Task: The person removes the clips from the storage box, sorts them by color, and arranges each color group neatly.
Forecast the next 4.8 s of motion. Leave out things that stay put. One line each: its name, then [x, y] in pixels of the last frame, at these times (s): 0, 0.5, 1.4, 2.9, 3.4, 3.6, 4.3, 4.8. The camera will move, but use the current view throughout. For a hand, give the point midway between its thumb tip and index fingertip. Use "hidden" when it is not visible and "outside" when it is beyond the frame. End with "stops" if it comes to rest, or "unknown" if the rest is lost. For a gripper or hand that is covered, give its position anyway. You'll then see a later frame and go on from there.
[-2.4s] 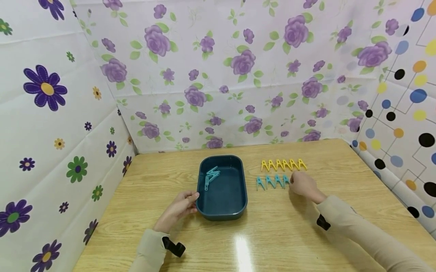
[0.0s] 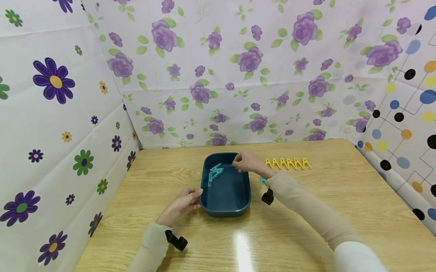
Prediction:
turquoise plastic clip: [211, 180] [211, 180] [211, 180] [220, 173] [224, 170] [226, 172] [244, 170] [262, 172]
right hand: [230, 164] [216, 164] [210, 179] [220, 177] [226, 174] [228, 174] [243, 173] [259, 174]

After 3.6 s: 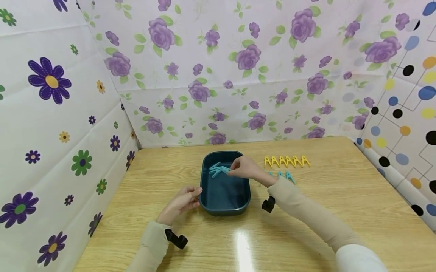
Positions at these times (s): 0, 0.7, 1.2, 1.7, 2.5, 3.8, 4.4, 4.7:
turquoise plastic clip: [225, 171] [243, 169] [261, 170] [274, 174] [291, 173] [297, 176] stops
right hand: [227, 172] [242, 172] [258, 172] [271, 176] [289, 176] [296, 178] [296, 177] [294, 172]

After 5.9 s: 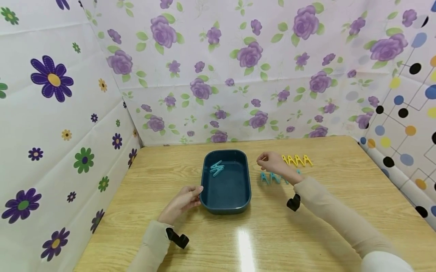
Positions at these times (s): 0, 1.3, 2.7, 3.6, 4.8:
turquoise plastic clip: [217, 165] [217, 165] [217, 165] [231, 163] [263, 166]
right hand: [254, 161] [219, 160] [218, 169] [229, 166] [261, 168]

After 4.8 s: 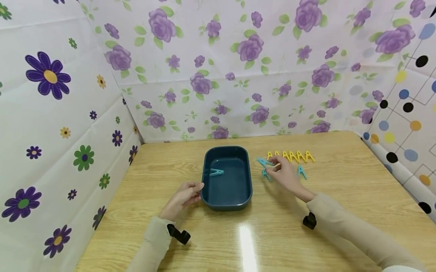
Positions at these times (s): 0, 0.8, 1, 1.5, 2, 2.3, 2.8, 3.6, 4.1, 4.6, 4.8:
turquoise plastic clip: [264, 162] [291, 165] [295, 166] [305, 167] [313, 168] [314, 169] [311, 170] stops
right hand: [263, 165] [288, 167] [292, 168] [301, 170] [308, 171] [310, 173] [307, 172] [308, 173] [308, 174] [305, 164] [297, 161]

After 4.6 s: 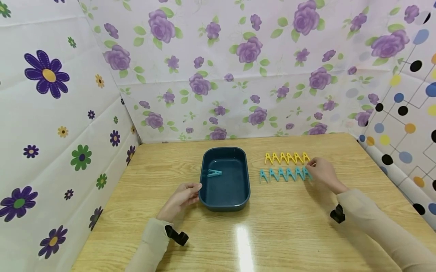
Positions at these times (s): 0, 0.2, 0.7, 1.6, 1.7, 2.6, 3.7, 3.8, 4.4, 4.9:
right hand: [302, 165] [295, 163] [277, 158] [252, 155] [250, 155] [230, 156] [212, 170] stops

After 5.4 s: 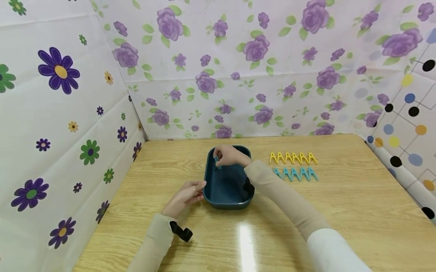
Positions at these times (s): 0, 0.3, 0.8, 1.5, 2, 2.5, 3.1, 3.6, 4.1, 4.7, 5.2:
turquoise plastic clip: [217, 162] [221, 162] [224, 162] [231, 160] [242, 157] [257, 161] [269, 163] [272, 164] [278, 163] [286, 164] [290, 164]
right hand: [213, 161] [219, 161] [222, 162] [230, 158] [242, 157] [258, 162] [269, 166] [272, 167] [277, 166] [285, 166] [289, 168]

